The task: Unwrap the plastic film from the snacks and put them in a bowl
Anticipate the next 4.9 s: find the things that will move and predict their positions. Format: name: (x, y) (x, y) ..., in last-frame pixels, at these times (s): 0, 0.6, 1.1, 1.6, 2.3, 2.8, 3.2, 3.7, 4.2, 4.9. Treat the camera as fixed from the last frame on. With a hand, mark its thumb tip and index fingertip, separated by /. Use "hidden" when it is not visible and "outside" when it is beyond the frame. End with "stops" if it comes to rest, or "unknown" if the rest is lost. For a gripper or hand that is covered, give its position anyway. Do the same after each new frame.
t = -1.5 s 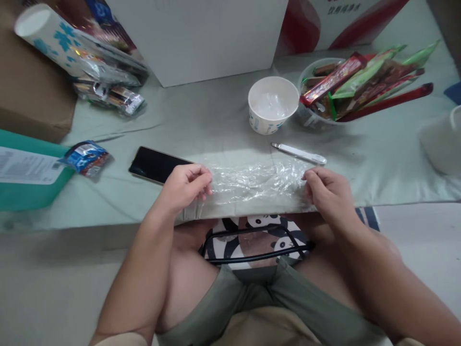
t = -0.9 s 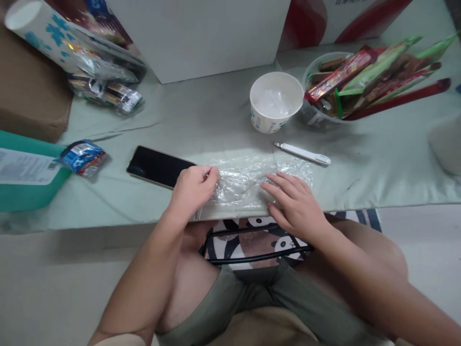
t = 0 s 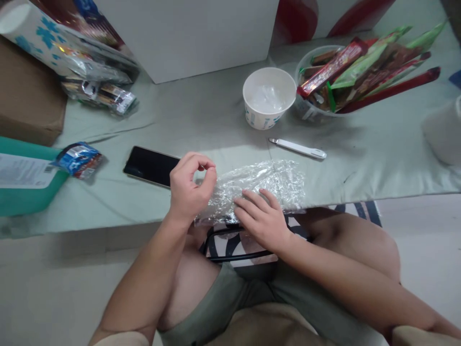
clear plastic film: (256, 190) (297, 228) (281, 222) (274, 197) (264, 187) (261, 177) (263, 171) (255, 172) (261, 177) (260, 170)
left hand: (211, 170)/(211, 174) (263, 204)/(278, 180) (258, 170)/(263, 179) (255, 170)/(257, 162) (236, 156)/(247, 154) (240, 163)/(242, 146) (263, 174)/(261, 168) (252, 174)/(257, 171) (235, 148)/(241, 169) (247, 172)/(243, 160)
right hand: (242, 213)/(233, 213) (296, 195)/(299, 197) (298, 184)/(291, 194) (292, 162)/(282, 155) (280, 165)/(284, 167) (282, 166)/(281, 142) (274, 167)/(285, 139) (270, 173)/(268, 172) (298, 163)/(285, 172) (266, 177)/(276, 180)

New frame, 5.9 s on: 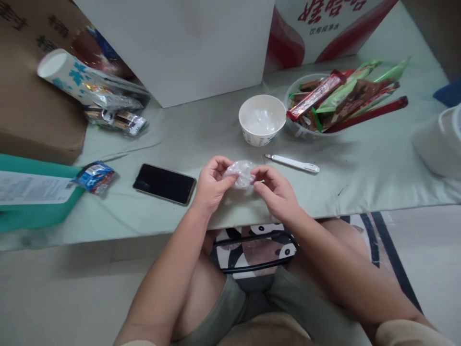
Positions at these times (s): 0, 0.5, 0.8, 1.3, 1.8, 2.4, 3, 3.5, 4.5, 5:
clear plastic film: (241, 174) (213, 144) (265, 112) hidden hidden hidden hidden hidden hidden hidden
white paper cup with blue print: (262, 119) (262, 119) (262, 119) (262, 119) (259, 107) (269, 90) (274, 86) (326, 61) (404, 34) outside
clear bowl of red and green stick snacks: (317, 105) (317, 105) (317, 105) (317, 105) (317, 104) (319, 102) (320, 103) (357, 105) (370, 108) (369, 104)
left hand: (242, 175)/(228, 168) (211, 149)/(207, 153) (249, 116)/(261, 114) (260, 135)/(262, 140) (275, 135)/(270, 115) (296, 105)/(277, 105) (278, 108)/(276, 103) (314, 84)/(321, 83) (371, 41)/(363, 63) (380, 38)/(379, 48)
right hand: (253, 183)/(249, 177) (254, 161)/(251, 156) (272, 149)/(271, 146) (299, 140)/(302, 134) (319, 141)/(327, 132) (322, 137)/(322, 131) (315, 129)/(316, 135) (352, 132)/(350, 139) (365, 134)/(361, 136) (369, 133)/(373, 128)

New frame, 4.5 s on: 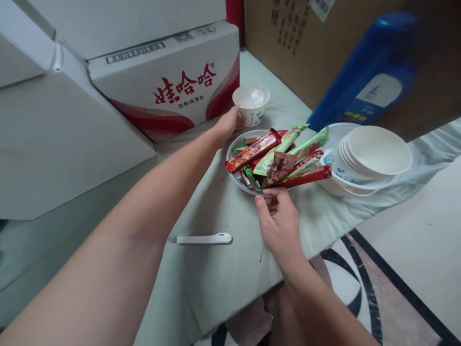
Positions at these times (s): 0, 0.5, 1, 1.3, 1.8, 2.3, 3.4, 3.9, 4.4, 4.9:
white paper cup with blue print: (251, 104) (267, 74) (267, 74) (267, 74) (267, 74) (267, 74) hidden hidden hidden hidden
clear bowl of red and green stick snacks: (259, 162) (260, 158) (263, 119) (266, 100) (272, 76) (266, 92) stops
left hand: (241, 104)/(245, 120) (241, 104)/(247, 109) (263, 153)/(275, 137) (270, 133)/(279, 118) (290, 105)/(290, 87) (274, 122)/(280, 110) outside outside outside outside
right hand: (258, 197)/(261, 194) (261, 196)/(266, 185) unknown

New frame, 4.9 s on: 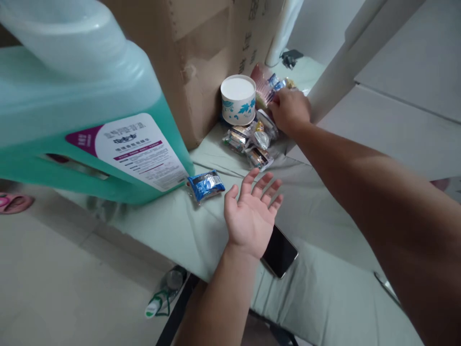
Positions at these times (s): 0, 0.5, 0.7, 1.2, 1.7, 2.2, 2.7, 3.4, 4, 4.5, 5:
pink ribbed plastic bowl: (277, 91) (302, 90) (315, 90) (324, 118) (328, 131) (400, 185) outside outside stops
white paper cup with blue print: (238, 100) (238, 100) (238, 100) (238, 100) (238, 100) (238, 100) (238, 100) (238, 100) (237, 102) (305, 163) (420, 267)
wrapped pinkish snack packets: hidden hidden hidden hidden hidden (285, 193) (280, 195) (272, 197) stops
left hand: (235, 181)/(255, 171) (237, 182)/(258, 173) (238, 182)/(258, 172) (240, 183)/(258, 175) (253, 187)/(267, 187) (262, 188)/(272, 183) (263, 190)/(269, 189) (247, 190)/(249, 176) (228, 191)/(235, 200) (234, 189)/(242, 201) (431, 311)/(424, 310)

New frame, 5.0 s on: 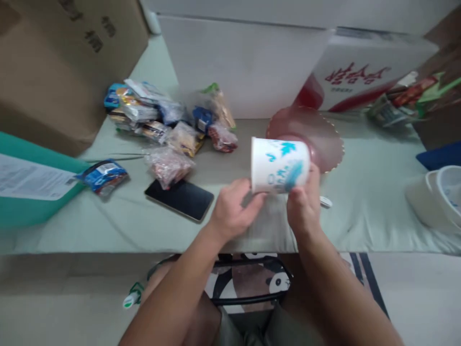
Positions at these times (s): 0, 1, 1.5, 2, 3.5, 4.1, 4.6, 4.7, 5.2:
white paper cup with blue print: (279, 166) (279, 147) stops
red snack packets: (223, 137) (223, 137) (224, 136) (206, 139) (256, 179) (267, 196) (262, 188) stops
clear plastic film: hidden hidden hidden hidden hidden (282, 206) (280, 195) (280, 192) (285, 192)
white utility knife: (321, 201) (321, 201) (307, 192) (300, 188) (296, 195) (321, 195) stops
left hand: (263, 192)/(265, 194) (277, 171)/(270, 162) (238, 148)/(231, 134) (213, 142)/(198, 147) (260, 194)/(247, 162) (272, 195)/(273, 184) (267, 198)/(264, 183) (260, 186)/(258, 186) (243, 179)/(234, 162)
right hand: (288, 185)/(296, 155) (312, 185)/(309, 180) (297, 188)/(292, 182) (300, 188)/(298, 184) (291, 195)/(289, 192) (292, 205)/(280, 207) (295, 202)/(291, 206) (298, 201)/(293, 205) (310, 190)/(311, 175)

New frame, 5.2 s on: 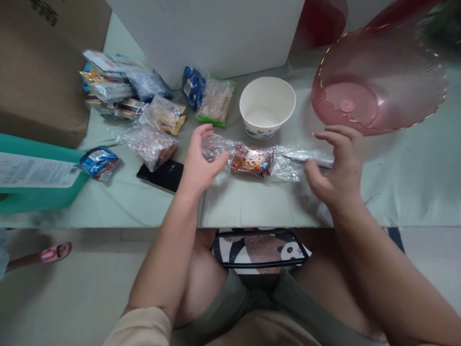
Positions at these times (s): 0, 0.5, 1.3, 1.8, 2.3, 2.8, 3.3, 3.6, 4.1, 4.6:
red snack packets: (252, 161) (260, 166) (261, 164) (258, 168) (260, 171) (261, 171) (260, 173) (258, 178) (371, 105) (415, 71)
clear plastic film: (277, 163) (275, 171) (248, 157) (241, 160) (252, 168) (252, 168) (252, 168) (241, 182) (267, 181) (269, 184)
left hand: (227, 153)/(214, 133) (218, 135)/(213, 149) (207, 138)/(207, 144) (213, 145)/(212, 141) (235, 178)/(238, 160) (223, 193)/(221, 199) (225, 182)/(223, 159) (206, 147)/(208, 155) (212, 146)/(212, 156) (221, 149)/(220, 158)
right hand: (308, 158)/(310, 138) (350, 118)/(340, 120) (272, 180)/(261, 173) (273, 185)/(262, 183) (273, 171)/(268, 162) (268, 168)/(263, 161) (255, 187)/(254, 161) (257, 191)/(250, 168) (352, 126)/(399, 94) (342, 114)/(333, 102)

